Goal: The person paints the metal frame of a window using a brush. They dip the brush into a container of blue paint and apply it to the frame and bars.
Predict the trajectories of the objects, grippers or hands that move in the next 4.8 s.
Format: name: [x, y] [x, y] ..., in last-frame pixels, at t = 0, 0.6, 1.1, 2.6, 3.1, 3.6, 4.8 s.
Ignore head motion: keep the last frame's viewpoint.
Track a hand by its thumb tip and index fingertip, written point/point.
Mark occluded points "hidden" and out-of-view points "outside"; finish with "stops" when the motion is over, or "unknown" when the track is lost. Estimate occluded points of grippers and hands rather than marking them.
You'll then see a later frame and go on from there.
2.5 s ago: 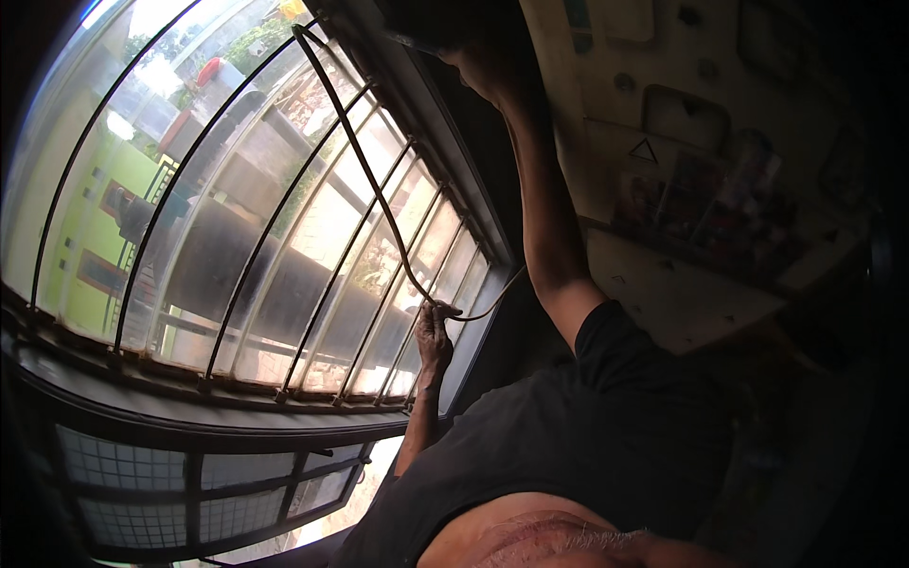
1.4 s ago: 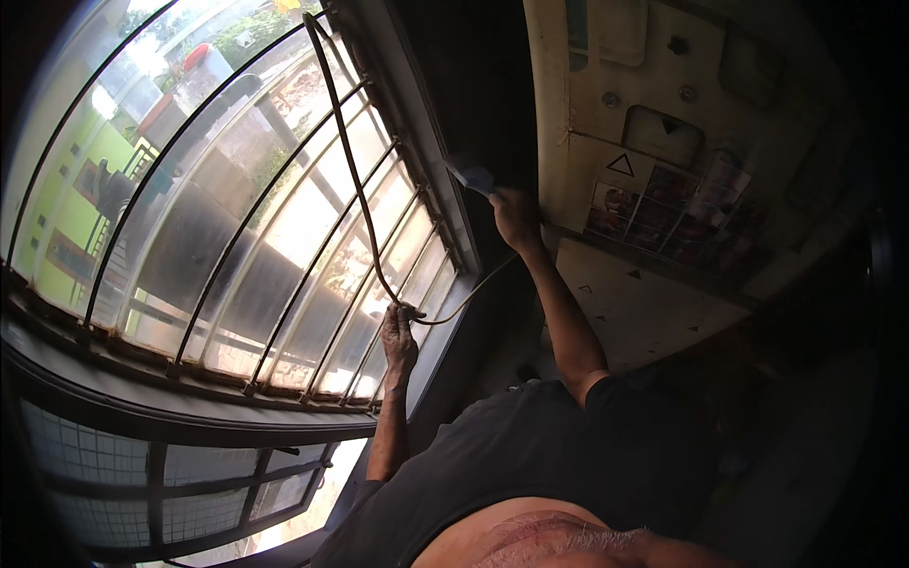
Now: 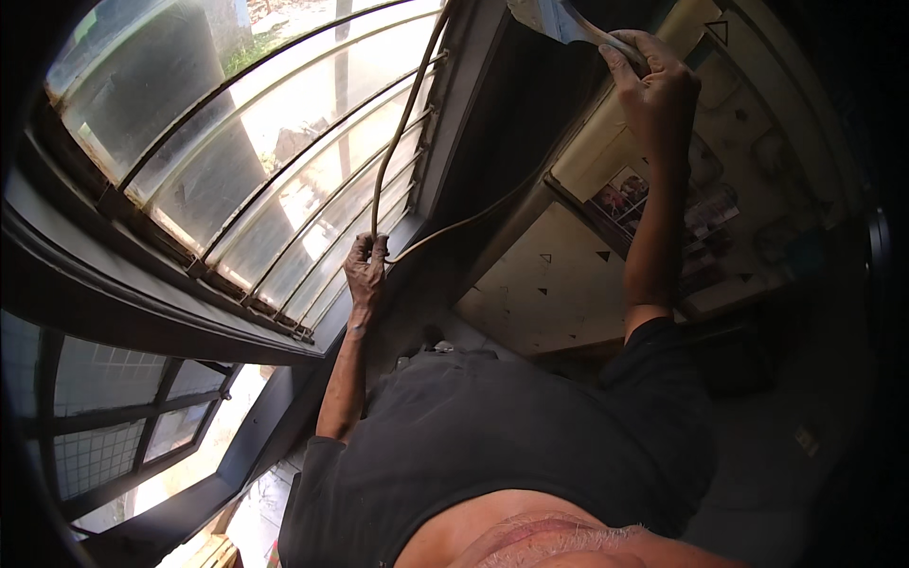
blue paintbrush with red and white handle: [575, 26] [487, 166] [519, 177] [503, 274] [484, 266] [487, 174] [472, 57]
beige electrical cable: [375, 213] [374, 222] [427, 197] [421, 174] [389, 191] [386, 203] [396, 197]
left hand: [384, 237]/[385, 244] [383, 245]/[385, 244] [428, 222]/[425, 221] [430, 200]/[425, 194] [405, 214]/[404, 221] [396, 229]/[402, 233] [401, 228]/[407, 233]
right hand: [607, 47]/[612, 38] [511, 171]/[514, 165] [540, 187]/[544, 182] [525, 275]/[524, 272] [505, 267]/[504, 264] [508, 188]/[508, 183] [478, 67]/[485, 62]

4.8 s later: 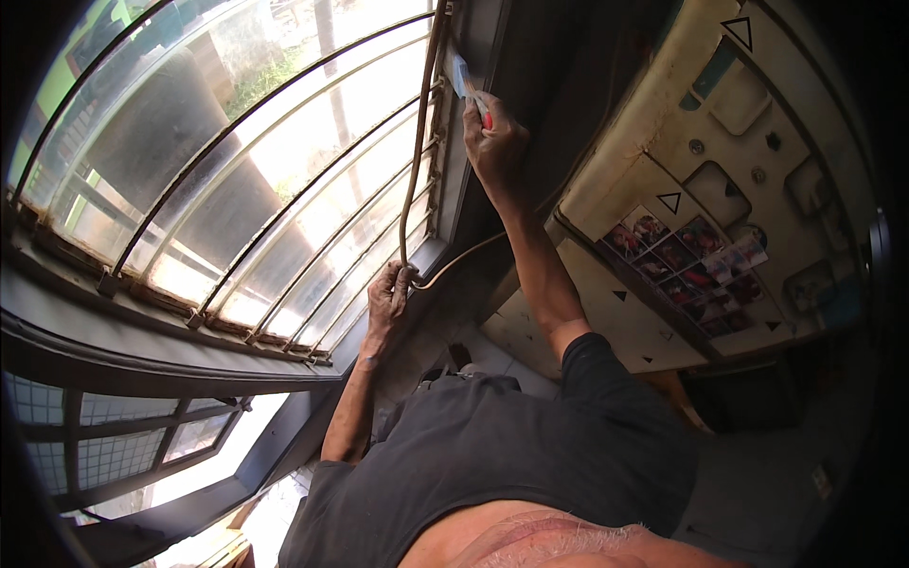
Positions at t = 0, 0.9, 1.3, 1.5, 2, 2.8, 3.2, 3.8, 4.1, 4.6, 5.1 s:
blue paintbrush with red and white handle: [466, 85] [479, 70] [477, 101] [487, 95] [466, 97] [465, 87] [458, 149] [457, 135] [453, 148] [466, 131] [461, 126]
beige electrical cable: [402, 234] [393, 228] [385, 231] [385, 230] [389, 234] [398, 235] [399, 239] [399, 240] [396, 236] [383, 234] [375, 224]
right hand: [473, 97]/[481, 89] [480, 95]/[491, 85] [472, 115]/[483, 100] [477, 104]/[486, 90] [470, 108]/[478, 99] [477, 108]/[482, 101] [469, 162]/[473, 156] [465, 146]/[468, 140] [459, 167]/[465, 158] [467, 157]/[474, 147] [461, 153]/[466, 143]

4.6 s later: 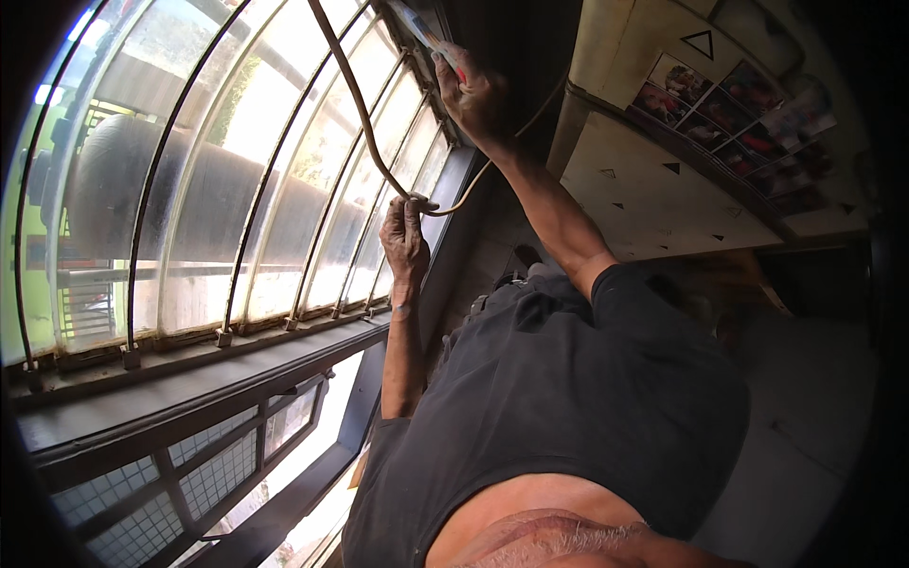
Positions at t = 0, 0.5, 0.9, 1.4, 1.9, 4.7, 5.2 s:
blue paintbrush with red and white handle: [422, 31] [417, 28] [425, 46] [421, 37] [522, 133] [517, 294] [504, 299]
beige electrical cable: [384, 170] [371, 164] [355, 171] [359, 184] [397, 170] hidden hidden
left hand: [411, 199]/[424, 201] [407, 199]/[422, 202] [403, 211]/[413, 206] [415, 224]/[422, 227] [426, 215]/[429, 217] unknown
right hand: [435, 57]/[439, 44] [430, 55]/[431, 43] [432, 68]/[432, 50] [430, 60]/[430, 42] [557, 144]/[554, 140] [522, 290]/[525, 292] [508, 293]/[508, 296]

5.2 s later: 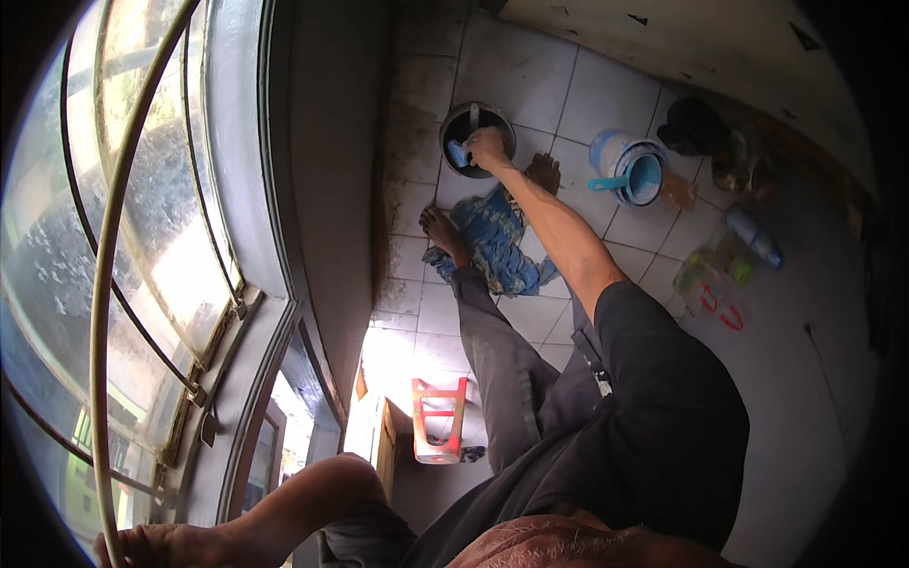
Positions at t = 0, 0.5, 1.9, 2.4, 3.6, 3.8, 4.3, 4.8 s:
beige electrical cable: hidden hidden hidden hidden [86, 109] [69, 119] [70, 129] [40, 162]

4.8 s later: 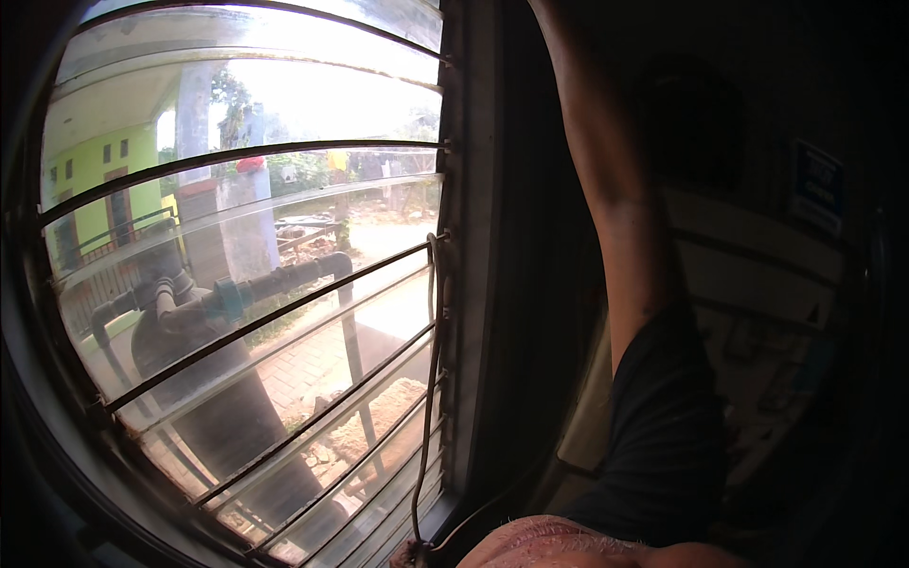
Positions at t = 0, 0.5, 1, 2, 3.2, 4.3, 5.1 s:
right hand: outside outside outside outside outside outside/[476, 6] outside

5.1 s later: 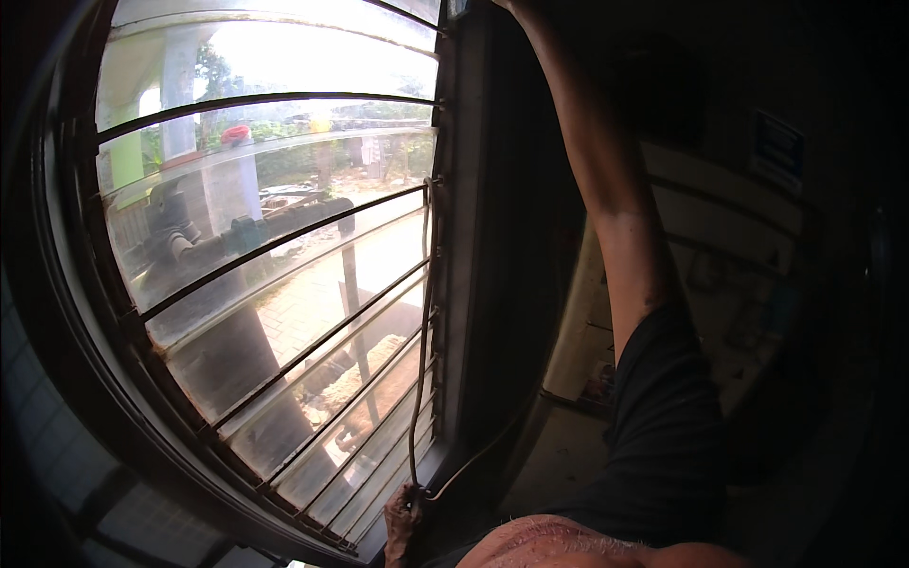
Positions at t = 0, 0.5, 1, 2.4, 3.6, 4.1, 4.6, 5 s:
blue paintbrush with red and white handle: [459, 7] hidden hidden [464, 76] [481, 67] [482, 63] [483, 86] [467, 54]
beige electrical cable: [412, 452] [410, 450] [409, 449] [413, 455] [429, 452] [435, 457] [440, 457] [424, 455]
left hand: [417, 488]/[421, 490] [416, 488]/[421, 490] [420, 488]/[421, 489] [422, 491]/[422, 492] [438, 492]/[436, 489] [440, 491]/[440, 489] [443, 493]/[444, 492] [430, 491]/[430, 491]
right hand: outside outside outside [481, 44]/[486, 42] [497, 57]/[503, 63] [485, 33]/[495, 45] [486, 64]/[498, 60] [483, 37]/[492, 35]

